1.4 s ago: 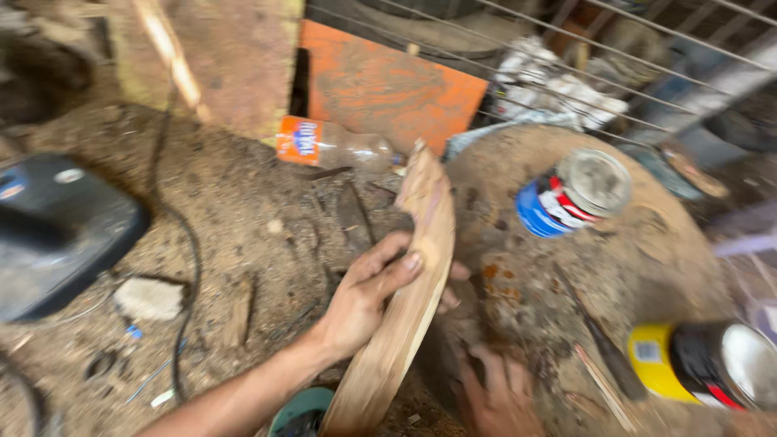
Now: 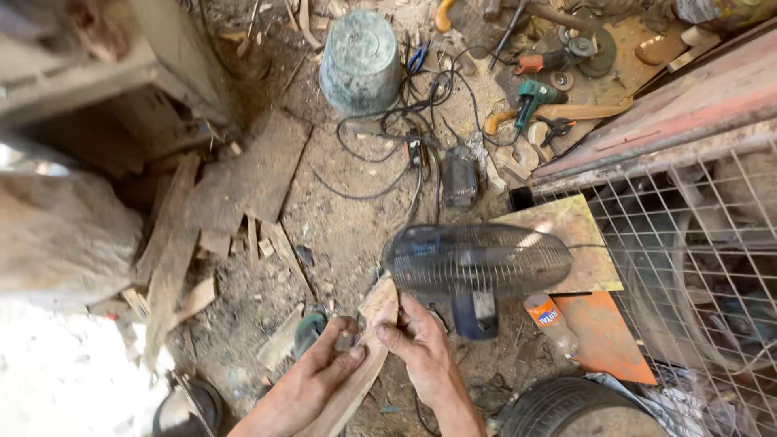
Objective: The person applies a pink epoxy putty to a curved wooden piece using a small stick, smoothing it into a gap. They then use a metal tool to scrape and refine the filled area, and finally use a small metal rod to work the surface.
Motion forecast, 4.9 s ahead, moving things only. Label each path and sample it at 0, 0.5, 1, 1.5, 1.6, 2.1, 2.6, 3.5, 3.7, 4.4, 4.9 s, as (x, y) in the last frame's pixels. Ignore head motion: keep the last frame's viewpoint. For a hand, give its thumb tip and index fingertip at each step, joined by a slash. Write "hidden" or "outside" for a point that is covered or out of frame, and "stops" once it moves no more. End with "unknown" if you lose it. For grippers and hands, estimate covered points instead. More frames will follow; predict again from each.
curved wooden sheath piece: (361, 368) (369, 207) (411, 83) outside outside outside outside outside outside outside outside
left hand: (356, 348)/(352, 328) (375, 173)/(372, 172) (437, 12)/(443, 21) outside outside outside outside outside outside outside outside
right hand: (379, 329)/(379, 292) (383, 184)/(392, 164) (405, 108)/(391, 118) (418, 1)/(409, 10) outside/(402, 4) (410, 59)/(415, 64) (387, 91)/(387, 93) (395, 51)/(397, 46) (405, 52)/(403, 45) (443, 17)/(439, 20) outside

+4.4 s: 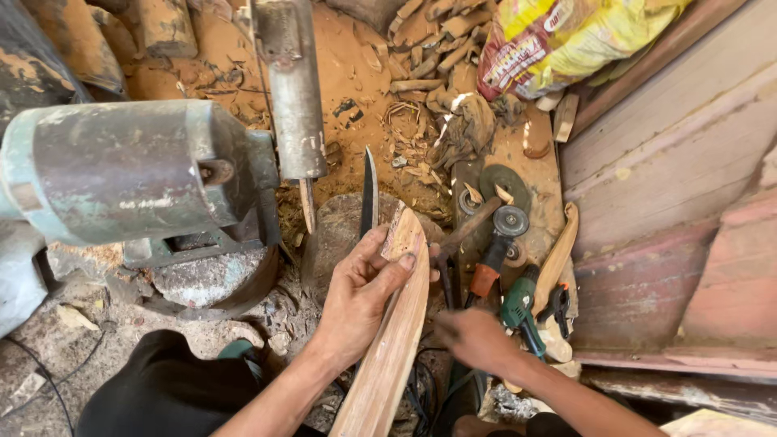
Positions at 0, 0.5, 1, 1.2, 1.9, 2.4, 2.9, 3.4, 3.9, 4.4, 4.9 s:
curved wooden sheath piece: (391, 342) (413, 345) (422, 363) (422, 363) (436, 348) (429, 333) (436, 330) (457, 331) (479, 322) (440, 337) (449, 343)
thin bent metal rod: hidden (489, 270) (494, 278) (498, 283) (537, 366) (504, 320) (537, 299) (526, 355) (562, 359) (583, 288) (616, 273)
left hand: (408, 259)/(413, 227) (438, 263)/(436, 241) (441, 271)/(441, 258) (443, 281)/(448, 265) (452, 313)/(456, 292) (442, 321)/(443, 296) (446, 328)/(447, 301) (478, 343)/(464, 305) (482, 347)/(484, 299) (451, 341)/(459, 309) (457, 347)/(465, 310)
right hand: (446, 335)/(438, 332) (491, 280)/(511, 266) (483, 287)/(493, 271) (487, 290)/(477, 278) (492, 318)/(490, 313) (483, 315)/(483, 308) (477, 334)/(477, 322) (515, 311)/(490, 313) (548, 322)/(520, 338) (528, 343)/(514, 316) (528, 341)/(519, 317)

